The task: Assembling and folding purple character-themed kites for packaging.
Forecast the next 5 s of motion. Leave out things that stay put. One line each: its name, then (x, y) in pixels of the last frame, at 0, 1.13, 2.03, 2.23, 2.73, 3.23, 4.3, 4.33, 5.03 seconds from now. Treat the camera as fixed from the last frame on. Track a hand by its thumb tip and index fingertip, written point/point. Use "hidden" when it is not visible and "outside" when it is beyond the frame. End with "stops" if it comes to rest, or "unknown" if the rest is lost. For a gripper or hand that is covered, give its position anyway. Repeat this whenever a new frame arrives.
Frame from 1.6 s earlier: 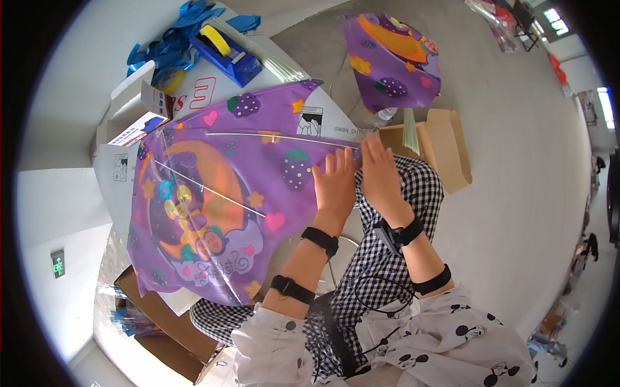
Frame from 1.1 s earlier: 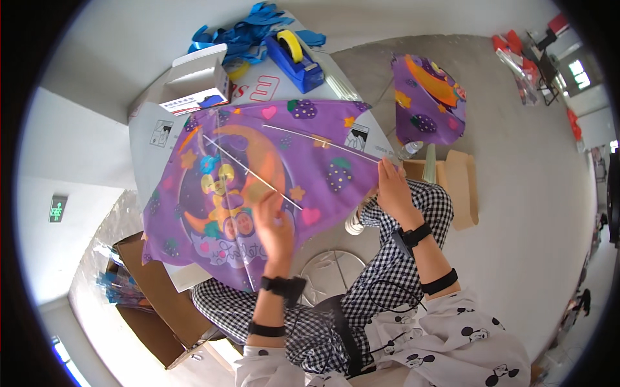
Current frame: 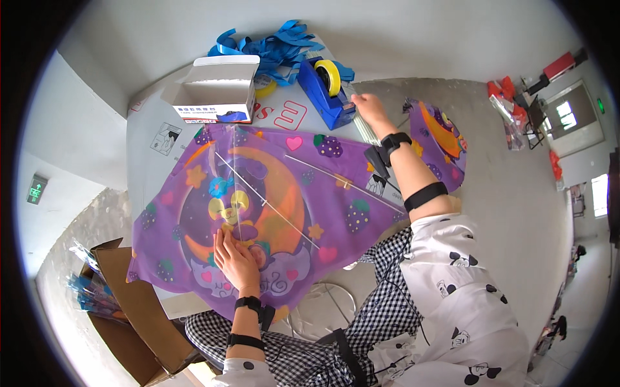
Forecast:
clear tape strip: hidden hidden hidden (344, 115) (333, 142) (353, 208) (336, 189) (337, 190) (330, 177)
right hand: (350, 96)/(353, 97) (348, 98)/(347, 100) (347, 111)/(347, 115) (346, 110)/(345, 114) (334, 136)/(334, 140) (375, 208)/(362, 200) (340, 180)/(337, 181) (340, 180)/(338, 180) (341, 167)/(342, 169)

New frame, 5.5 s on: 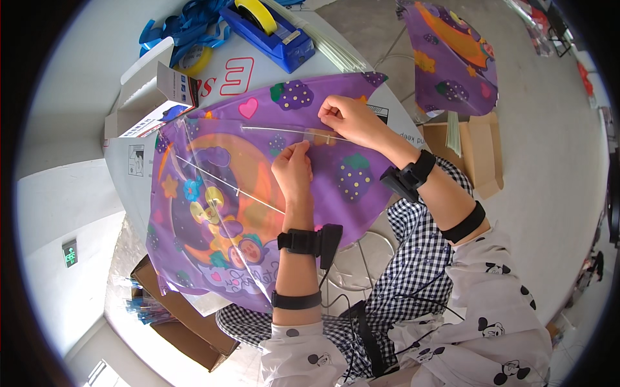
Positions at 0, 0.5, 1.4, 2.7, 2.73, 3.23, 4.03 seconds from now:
clear tape strip: hidden hidden hidden hidden hidden (305, 38) (321, 70)
left hand: (303, 141)/(309, 146) (305, 141)/(310, 146) (321, 152)/(311, 131) (333, 157)/(314, 131) (332, 157)/(314, 132) (332, 156)/(314, 131) (334, 155)/(319, 129)
right hand: (322, 116)/(326, 117) (308, 126)/(317, 120) (309, 122)/(319, 117) (295, 32)/(304, 39) (296, 34)/(306, 39) (304, 40)/(310, 43) (315, 59)/(326, 61)

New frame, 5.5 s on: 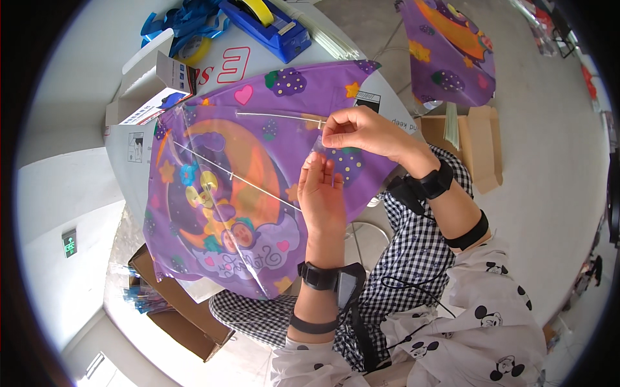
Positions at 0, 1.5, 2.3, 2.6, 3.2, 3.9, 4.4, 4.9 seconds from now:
purple cartoon kite: (218, 191) (218, 191) (218, 191) (218, 191) (218, 191) (214, 205) (232, 213) (213, 229)
thin white kite rod with connector: (232, 174) (232, 174) (232, 174) (232, 174) (232, 174) (236, 163) (190, 255) (182, 247)
clear tape strip: (319, 147) (341, 129) (340, 119) (336, 121) hidden hidden hidden hidden
left hand: (311, 158)/(313, 154) (336, 148)/(342, 136) (370, 159)/(345, 126) (366, 162)/(341, 129) (254, 300)/(251, 292) (280, 247)/(244, 232) (310, 242)/(281, 221) (232, 238)/(218, 228)
right hand: (326, 141)/(328, 142) (346, 121)/(353, 115) (345, 116)/(356, 107) (339, 115)/(353, 106) (294, 19)/(304, 6) (286, 168)/(284, 161) (251, 201)/(248, 200) (190, 211)/(190, 211)

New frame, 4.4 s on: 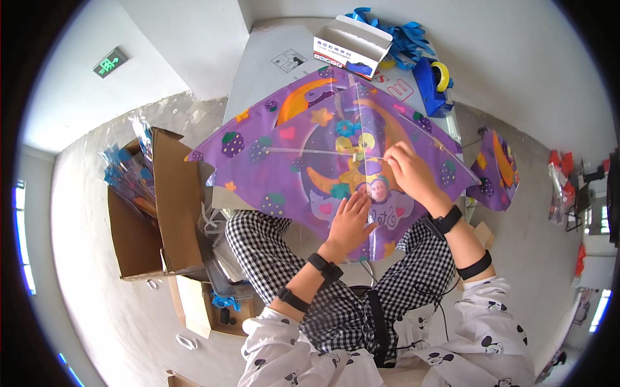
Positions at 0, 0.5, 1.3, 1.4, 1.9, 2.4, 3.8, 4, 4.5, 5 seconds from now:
purple cartoon kite: (356, 160) (352, 155) (346, 150) stops
thin white kite rod with connector: (315, 152) (275, 148) (263, 136) (262, 137) (257, 141) (257, 140) (256, 140) (256, 140) stops
left hand: (374, 224)/(367, 195) (323, 179)/(316, 164) (279, 166)/(261, 149) (279, 167)/(259, 149) (281, 168)/(259, 150) (285, 173)/(260, 153) unknown
right hand: (391, 160)/(391, 158) (311, 134)/(310, 134) (290, 139)/(284, 129) (287, 139)/(283, 131) (287, 141)/(285, 134) (282, 138)/(282, 133) (277, 142)/(276, 135) (277, 141)/(276, 134) (277, 142)/(276, 137) (281, 139)/(281, 133)

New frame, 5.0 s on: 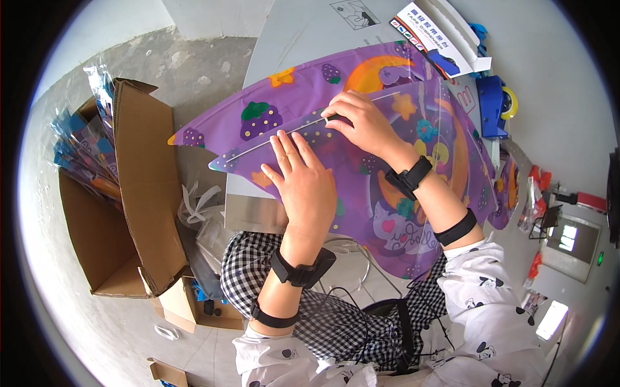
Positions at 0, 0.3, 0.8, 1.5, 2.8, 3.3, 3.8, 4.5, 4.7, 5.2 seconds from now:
right hand: (329, 124)/(331, 115) (328, 124)/(331, 116) (345, 134)/(344, 119) (353, 130)/(350, 114) unknown

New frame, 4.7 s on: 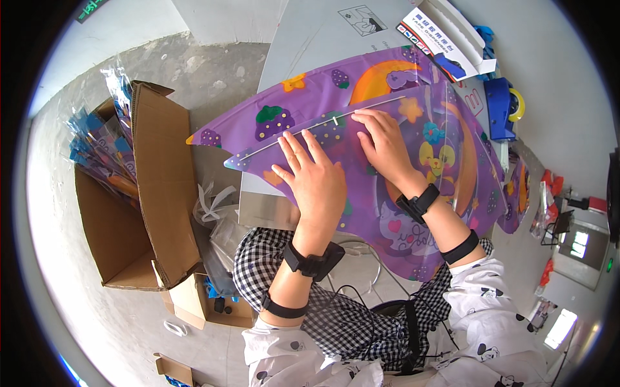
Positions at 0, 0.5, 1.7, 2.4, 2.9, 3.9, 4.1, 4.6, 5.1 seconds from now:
thin white kite rod with connector: (324, 122) (324, 121) (332, 97) stops
left hand: (334, 165)/(303, 133) (334, 163)/(303, 132) (386, 165)/(397, 146) (498, 193)/(502, 181) (502, 130)/(499, 133) (503, 125)/(497, 129) (503, 123)/(497, 127) (502, 129)/(499, 130) (502, 127)/(499, 125)
right hand: (362, 132)/(357, 118) (363, 132)/(358, 118) (493, 133)/(495, 126) (503, 119)/(498, 120) (509, 128)/(504, 132) (487, 260)/(485, 263) (488, 263)/(488, 266) (488, 263)/(488, 266) (495, 266)/(496, 268)

